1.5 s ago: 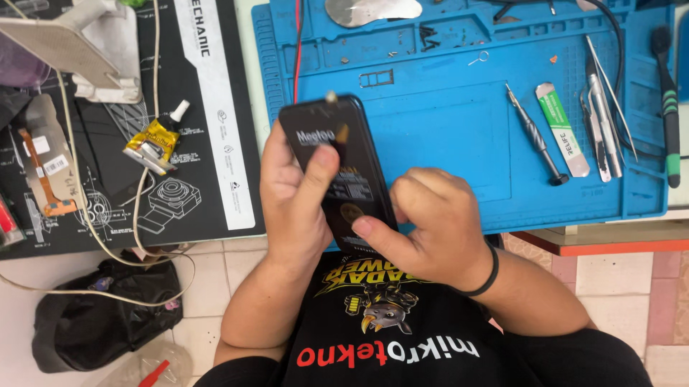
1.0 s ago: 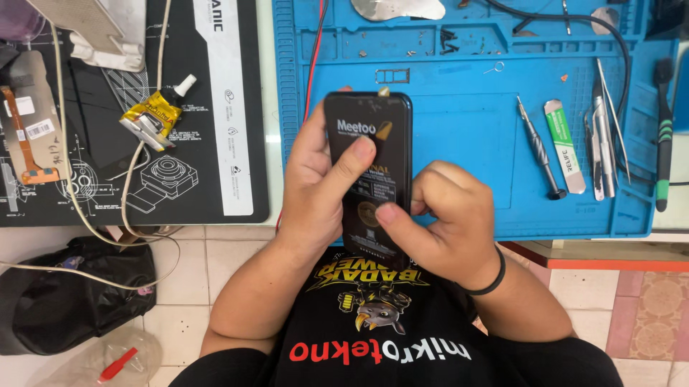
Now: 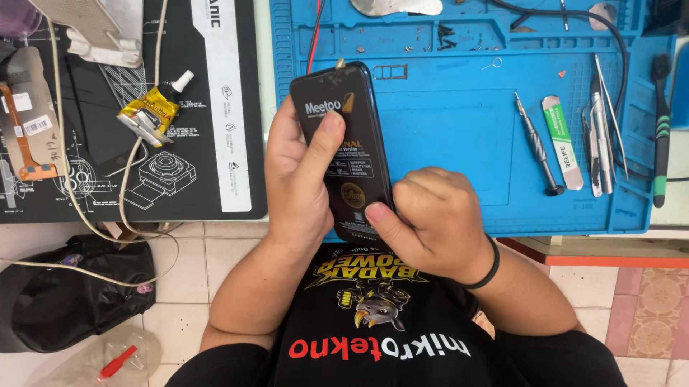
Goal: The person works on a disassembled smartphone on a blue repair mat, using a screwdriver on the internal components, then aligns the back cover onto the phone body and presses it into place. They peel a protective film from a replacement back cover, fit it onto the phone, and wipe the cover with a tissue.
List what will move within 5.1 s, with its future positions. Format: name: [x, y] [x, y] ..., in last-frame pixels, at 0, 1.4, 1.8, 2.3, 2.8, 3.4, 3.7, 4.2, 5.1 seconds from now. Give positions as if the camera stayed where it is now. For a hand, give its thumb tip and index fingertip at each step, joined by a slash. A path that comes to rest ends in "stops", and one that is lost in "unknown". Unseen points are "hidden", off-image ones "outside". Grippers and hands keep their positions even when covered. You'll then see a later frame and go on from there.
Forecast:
dark blue Vivo smartphone: [343, 152] [401, 211] [394, 204] [391, 204] [378, 186] [373, 186] [371, 190] [368, 179] [385, 163]
left hand: [332, 117]/[330, 90] [400, 221]/[415, 190] [398, 206]/[409, 180] [404, 206]/[413, 184] [346, 164]/[359, 145] [396, 204]/[401, 188] [389, 205]/[398, 185] [385, 196]/[399, 178] [374, 144]/[369, 100]
right hand: [366, 207]/[415, 216] [417, 229]/[436, 209] [430, 229]/[432, 197] [426, 223]/[434, 206] [422, 222]/[427, 187] [405, 212]/[420, 195] [401, 206]/[415, 191] [380, 197]/[406, 186] [401, 162]/[432, 182]

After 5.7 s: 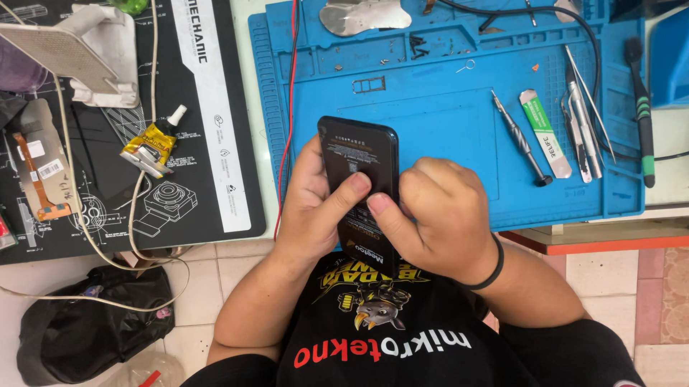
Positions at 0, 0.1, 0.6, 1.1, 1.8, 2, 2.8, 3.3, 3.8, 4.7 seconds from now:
dark blue Vivo smartphone: [362, 191] [362, 192] [350, 188] [343, 189] [319, 191] [321, 190] [336, 199] [301, 186] [310, 185] [343, 199]
left hand: [362, 178]/[348, 129] [363, 180]/[349, 131] [344, 171]/[336, 125] [349, 183]/[328, 127] [283, 173]/[323, 113] [285, 175]/[325, 113] [306, 173]/[331, 124] [254, 153]/[299, 107] [267, 155]/[301, 114] [325, 179]/[336, 134]
right hand: [373, 200]/[415, 210] [372, 199]/[415, 209] [352, 225]/[409, 225] [348, 235]/[394, 234] [324, 287]/[346, 209] [330, 283]/[346, 211] [340, 288]/[344, 187] [345, 311]/[343, 234] [341, 281]/[343, 221] [343, 280]/[358, 183]

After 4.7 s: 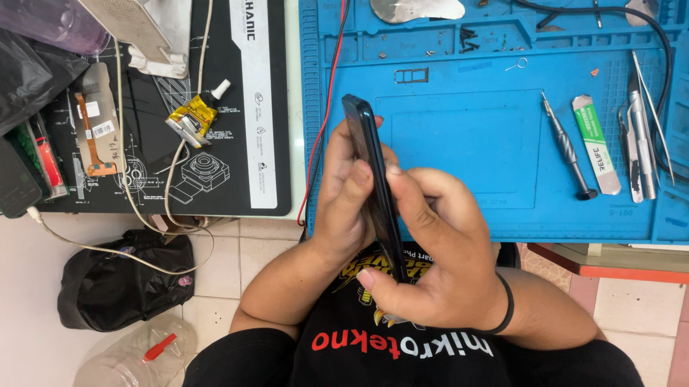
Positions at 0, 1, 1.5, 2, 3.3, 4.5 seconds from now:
dark blue Vivo smartphone: [376, 188] [363, 162] [363, 139] [392, 137] [420, 159] [413, 163]
left hand: [360, 166]/[376, 124] [331, 141]/[335, 87] [357, 146]/[388, 95] [387, 188]/[387, 139] [405, 199]/[397, 128] [407, 209]/[392, 136]
right hand: [367, 270]/[395, 173] [373, 232]/[380, 182] [412, 190]/[412, 138] [435, 195]/[449, 165] [434, 178]/[435, 101] [432, 183]/[425, 111]

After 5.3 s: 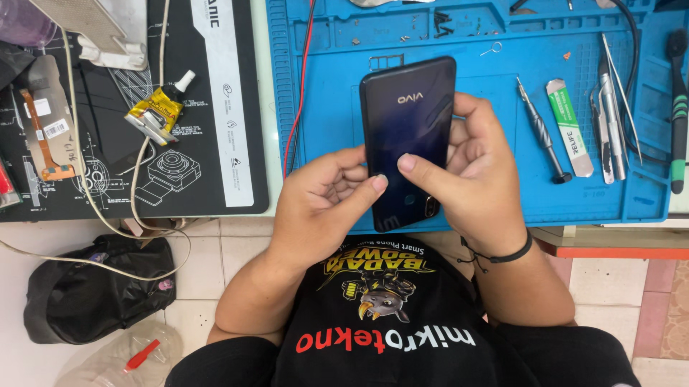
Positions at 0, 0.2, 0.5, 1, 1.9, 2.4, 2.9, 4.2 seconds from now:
dark blue Vivo smartphone: [407, 144] [416, 139] [422, 133] [421, 133] [422, 145] [420, 145] [402, 138] [343, 124]
left hand: [380, 185]/[381, 149] [383, 182]/[383, 144] [387, 188]/[384, 166] [392, 174]/[377, 166] [386, 156]/[381, 139] [397, 191]/[416, 120] [413, 211]/[386, 98] [351, 181]/[364, 95]
right hand: [404, 162]/[429, 97] [409, 153]/[445, 93] [413, 152]/[455, 93] [409, 154]/[455, 96] [405, 166]/[461, 111] [422, 159]/[437, 90] [417, 169]/[422, 118] [375, 223]/[376, 176]

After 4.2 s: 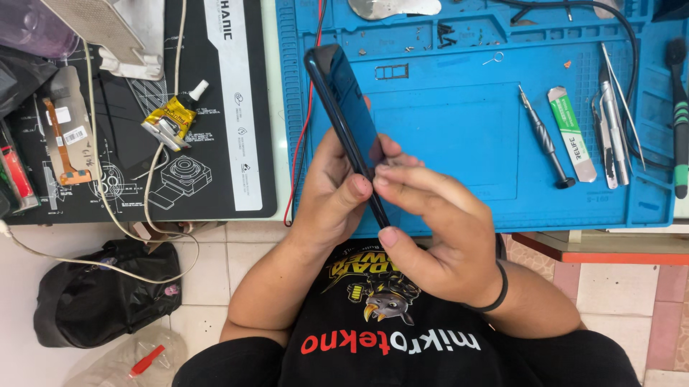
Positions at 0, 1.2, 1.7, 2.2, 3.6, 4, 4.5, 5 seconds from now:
dark blue Vivo smartphone: [350, 131] [380, 144] [404, 123] [419, 115] [407, 121] [436, 146] [430, 155] [423, 170]
left hand: [358, 186]/[370, 103] [374, 241]/[336, 108] [369, 194]/[359, 115] [378, 191]/[379, 132] [399, 189]/[391, 134] [451, 251]/[432, 146] [435, 194]/[423, 132] [412, 175]/[418, 151]
right hand: [381, 227]/[381, 181] [431, 161]/[460, 119] [445, 154]/[530, 63] [448, 158]/[522, 68] [436, 160]/[456, 113] [456, 168]/[423, 119] [480, 163]/[413, 147] [474, 167]/[418, 165]

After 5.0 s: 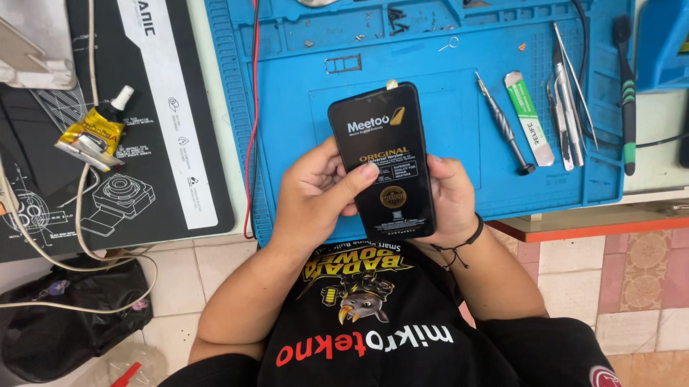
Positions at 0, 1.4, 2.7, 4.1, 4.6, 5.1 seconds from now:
dark blue Vivo smartphone: [383, 161] [385, 166] [382, 167] [391, 163] [399, 190] [401, 202]
left hand: [372, 168]/[376, 142] [374, 179]/[374, 135] [372, 180]/[373, 141] [367, 186]/[369, 161] [377, 215]/[376, 161] [368, 221]/[367, 190]
right hand: [433, 153]/[378, 155] [439, 158]/[382, 160] [436, 159]/[382, 160] [393, 191]/[392, 159] [424, 197]/[451, 167] [469, 186]/[489, 162]

